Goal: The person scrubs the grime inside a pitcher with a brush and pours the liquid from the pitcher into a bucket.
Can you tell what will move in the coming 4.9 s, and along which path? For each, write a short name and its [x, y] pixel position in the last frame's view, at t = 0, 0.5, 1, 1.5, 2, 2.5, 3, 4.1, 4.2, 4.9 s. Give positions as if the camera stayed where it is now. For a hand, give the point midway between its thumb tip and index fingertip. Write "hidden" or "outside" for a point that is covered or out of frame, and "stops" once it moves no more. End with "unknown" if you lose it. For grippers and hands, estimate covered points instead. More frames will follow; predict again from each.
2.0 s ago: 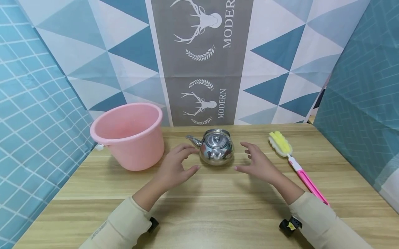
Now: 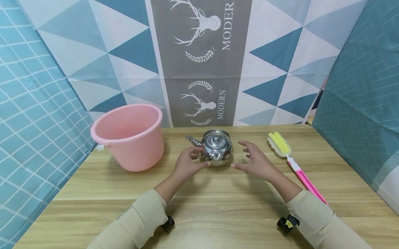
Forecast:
left hand: [203, 158] [203, 153] [203, 149] [207, 149] stops

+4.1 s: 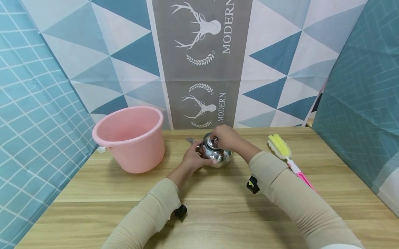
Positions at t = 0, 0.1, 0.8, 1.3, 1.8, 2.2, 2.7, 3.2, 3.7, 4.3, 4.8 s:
steel teapot lid: [214, 143] [215, 142] [218, 141] [228, 150] [232, 167] [233, 179] [234, 190] [234, 194] stops
right hand: [211, 142] [211, 140] [213, 140] [223, 152] [228, 170] [231, 184] [232, 195] [232, 199] [229, 201] [225, 189] [223, 165]

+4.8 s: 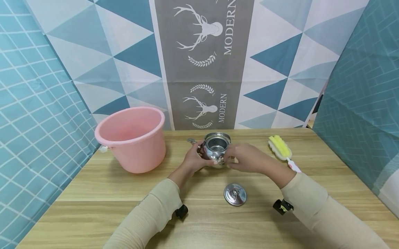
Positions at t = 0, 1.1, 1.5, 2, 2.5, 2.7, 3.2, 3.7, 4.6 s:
right hand: [224, 165] [213, 153] [213, 154] [214, 151] [215, 149] [214, 148] [215, 147] [213, 149] [225, 160]

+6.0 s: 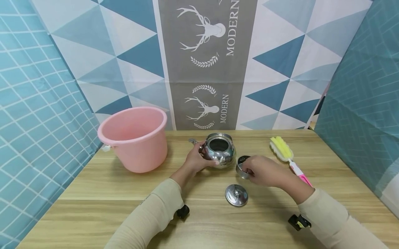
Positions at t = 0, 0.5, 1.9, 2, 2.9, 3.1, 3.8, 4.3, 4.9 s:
metal tea strainer basket: [244, 167] [250, 173] [252, 174] stops
yellow sponge brush with pink handle: [299, 172] [299, 172] [299, 172] [299, 172] [299, 172] [299, 172] [299, 173] [302, 169] [306, 164]
right hand: [247, 177] [253, 182] [254, 173] [256, 171] [287, 169] [293, 170] [301, 181] unknown

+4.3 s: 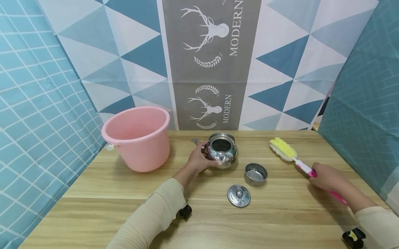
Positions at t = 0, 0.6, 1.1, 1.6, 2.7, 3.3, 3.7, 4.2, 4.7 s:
yellow sponge brush with pink handle: [306, 170] [309, 165] [304, 157] [294, 149] [270, 132] [254, 125] [244, 127] [237, 131] [234, 133]

